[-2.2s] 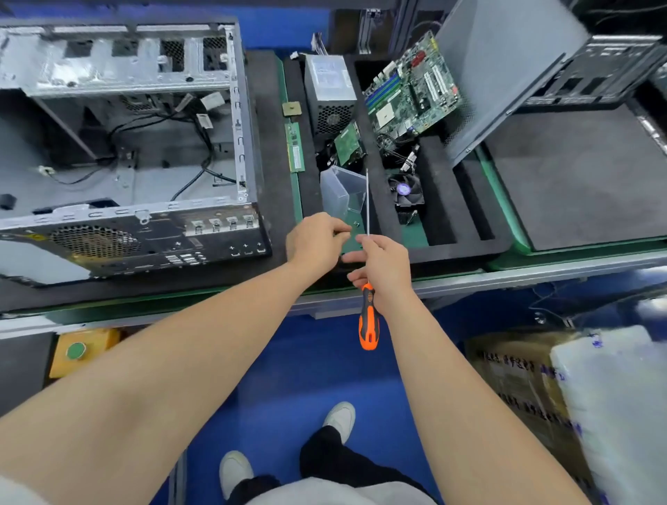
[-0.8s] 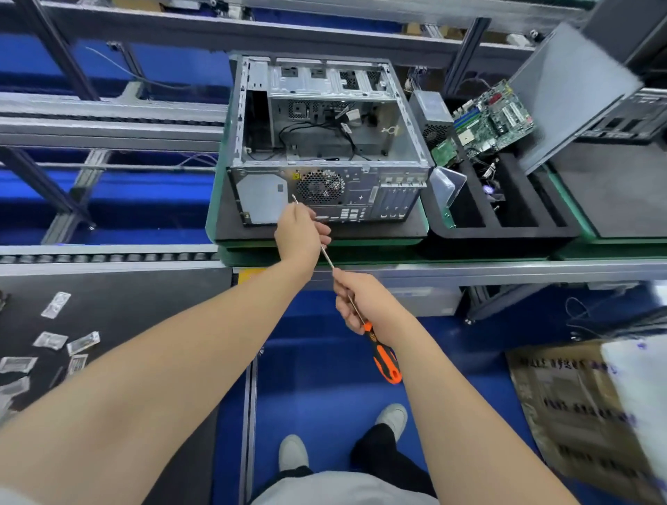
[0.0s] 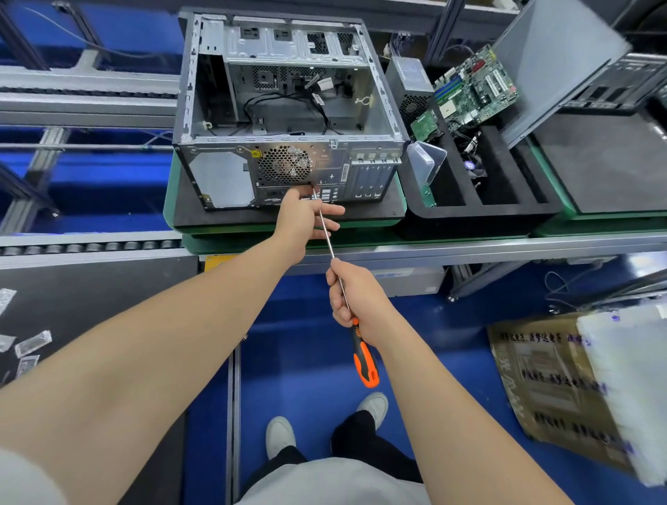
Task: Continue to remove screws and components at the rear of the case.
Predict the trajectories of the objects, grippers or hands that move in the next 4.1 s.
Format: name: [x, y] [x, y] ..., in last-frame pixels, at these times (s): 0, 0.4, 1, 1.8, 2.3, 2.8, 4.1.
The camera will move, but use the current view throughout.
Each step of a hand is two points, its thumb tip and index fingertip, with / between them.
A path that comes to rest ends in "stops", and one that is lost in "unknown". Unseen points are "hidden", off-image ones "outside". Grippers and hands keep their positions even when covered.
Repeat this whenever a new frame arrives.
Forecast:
left hand: [315, 206]/[312, 195] [314, 205]/[314, 194] [310, 205]/[317, 197] [309, 203]/[324, 201] [272, 181]/[257, 179] [298, 172]/[270, 164] [295, 172]/[275, 167]
right hand: [336, 267]/[329, 286] [337, 265]/[328, 285] [325, 263]/[314, 286] [326, 257]/[309, 273] [330, 263]/[309, 259] [334, 258]/[314, 255] unknown

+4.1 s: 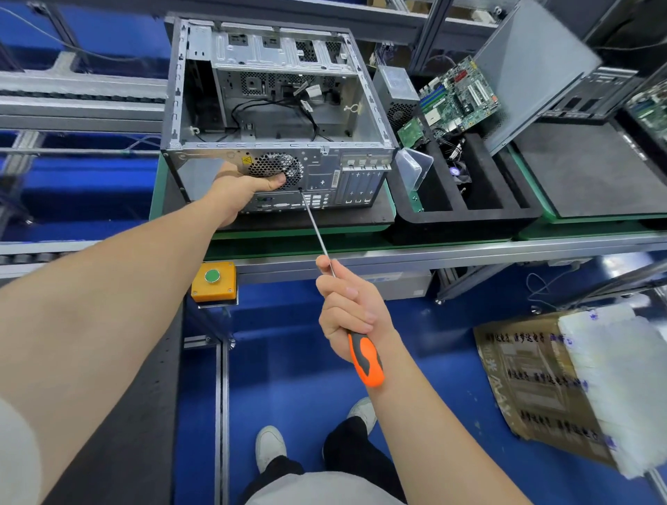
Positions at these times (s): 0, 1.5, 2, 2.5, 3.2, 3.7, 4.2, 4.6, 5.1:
left hand: [286, 178]/[265, 172] [285, 175]/[260, 169] [286, 176]/[260, 169] [286, 175]/[261, 169] [287, 184]/[269, 170] [276, 188]/[280, 186] [275, 182]/[283, 181] [277, 183]/[284, 178] [280, 185]/[284, 181]

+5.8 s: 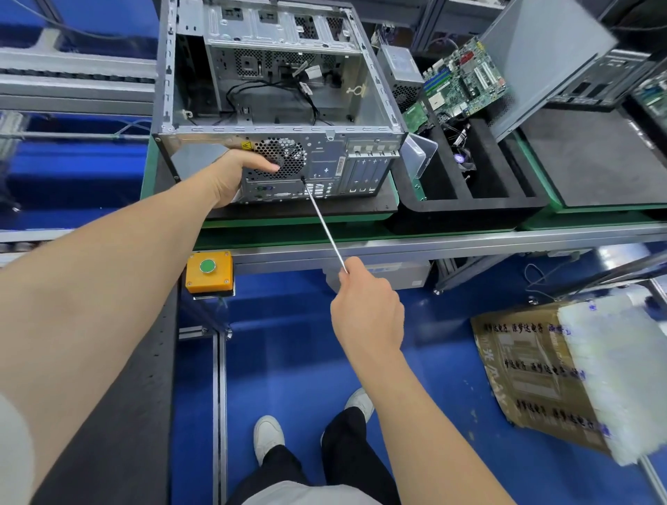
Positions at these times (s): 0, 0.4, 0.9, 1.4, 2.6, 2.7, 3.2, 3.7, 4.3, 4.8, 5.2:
orange and black screwdriver: [345, 271] [348, 290] [352, 286] [345, 274] [356, 269] [349, 274] [342, 291] [339, 293] [339, 291] [350, 294] [350, 294]
left hand: [278, 172]/[282, 167] [279, 170]/[284, 165] [279, 169]/[285, 165] [280, 167]/[285, 164] [280, 171]/[283, 167] [280, 170]/[284, 166] [276, 170]/[283, 166] [280, 170]/[263, 153] [266, 185]/[244, 180] [303, 180]/[311, 183] [307, 187]/[319, 188]
right hand: [354, 277]/[354, 286] [341, 276]/[324, 283] [336, 271]/[322, 271] [347, 273]/[351, 286] [363, 271]/[363, 291] [349, 275]/[341, 291] [332, 270]/[316, 270] [334, 276]/[318, 280] [334, 277]/[318, 281] [345, 280]/[329, 284] [345, 283]/[330, 288]

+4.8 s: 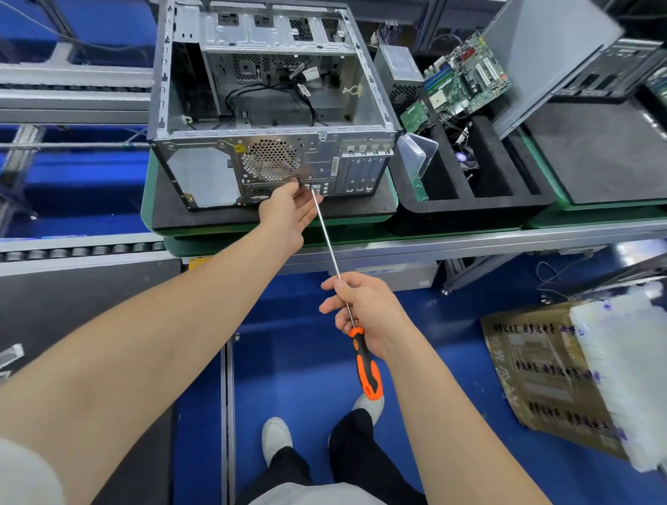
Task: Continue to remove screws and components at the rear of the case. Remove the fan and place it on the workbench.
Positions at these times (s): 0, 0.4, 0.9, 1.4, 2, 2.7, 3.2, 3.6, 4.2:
orange and black screwdriver: [345, 298] [345, 298] [401, 256] [474, 205] [430, 149] [400, 178] [399, 149] [398, 144] [402, 139]
left hand: [299, 185]/[307, 187] [302, 191]/[315, 192] [408, 187]/[425, 195] [434, 170]/[433, 174] [410, 129]/[412, 132] [408, 112]/[392, 126] [431, 51]/[419, 66] [369, 58]/[372, 67] [275, 111]/[266, 123]
right hand: [340, 284]/[325, 288] [340, 287]/[326, 292] [394, 245]/[379, 251] [463, 196]/[450, 194] [414, 155]/[407, 150] [410, 100]/[378, 142] [389, 140]/[383, 138] [388, 150]/[387, 140] [322, 50]/[316, 51]

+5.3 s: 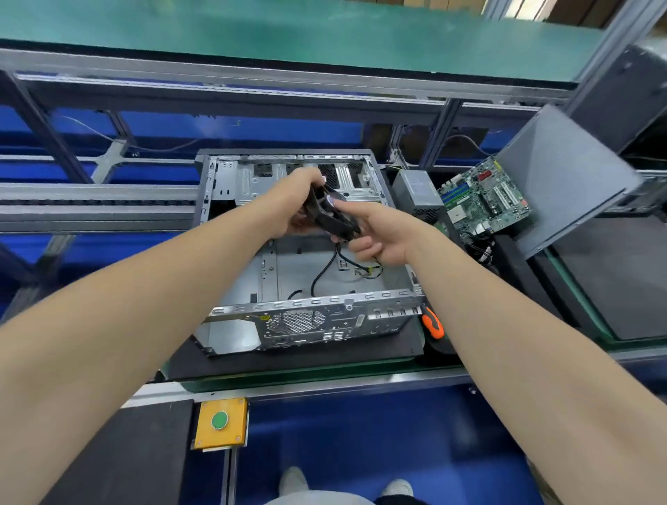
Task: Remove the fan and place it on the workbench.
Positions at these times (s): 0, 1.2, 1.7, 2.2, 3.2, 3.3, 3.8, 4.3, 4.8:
black case fan: [331, 213] [501, 245] [514, 293] [518, 300] [502, 306] [507, 311] [510, 311] [512, 312] [515, 312]
left hand: [323, 183]/[323, 195] [497, 228]/[490, 228] [517, 278]/[516, 267] [516, 284]/[518, 275] [503, 305]/[499, 308] [505, 301]/[501, 303] [447, 212]/[450, 214] [363, 248]/[356, 248] [355, 273]/[327, 304]
right hand: [329, 205]/[326, 220] [527, 244]/[526, 247] [535, 282]/[538, 279] [543, 291]/[537, 281] [521, 323]/[514, 308] [511, 311]/[512, 302] [444, 226]/[450, 236] [411, 231]/[417, 251] [386, 239]/[387, 249]

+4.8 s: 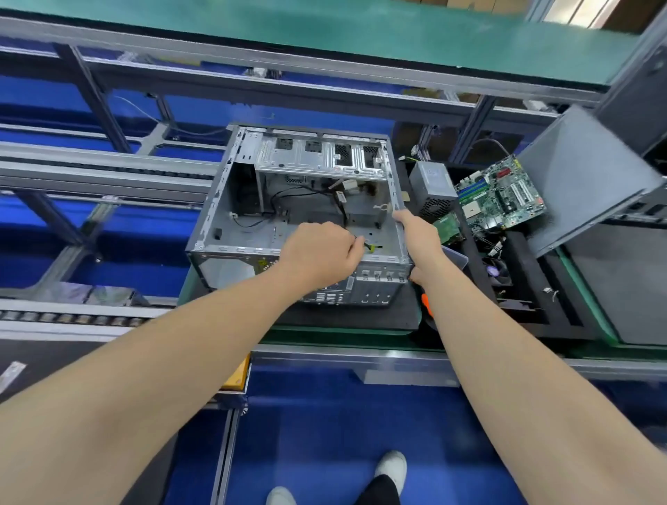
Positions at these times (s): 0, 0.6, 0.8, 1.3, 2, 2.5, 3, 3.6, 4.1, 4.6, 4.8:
orange and black screwdriver: [425, 299] [425, 299] [425, 299] [425, 274] [446, 204] [208, 258] [72, 440] outside [108, 421] stops
left hand: [357, 237]/[328, 262] [438, 256]/[445, 254] [429, 276]/[434, 273] [421, 280]/[416, 284] [427, 204]/[411, 204] [198, 263]/[191, 264] [64, 447]/[58, 456] outside [98, 449]/[110, 443] [213, 365]/[200, 373] [216, 365]/[205, 371]
right hand: [391, 214]/[392, 225] [428, 239]/[430, 244] [425, 271]/[425, 275] [424, 297]/[413, 288] [425, 238]/[427, 232] [204, 296]/[179, 281] [68, 482]/[49, 493] outside [161, 427]/[156, 434] [222, 364]/[239, 366] [223, 364]/[235, 365]

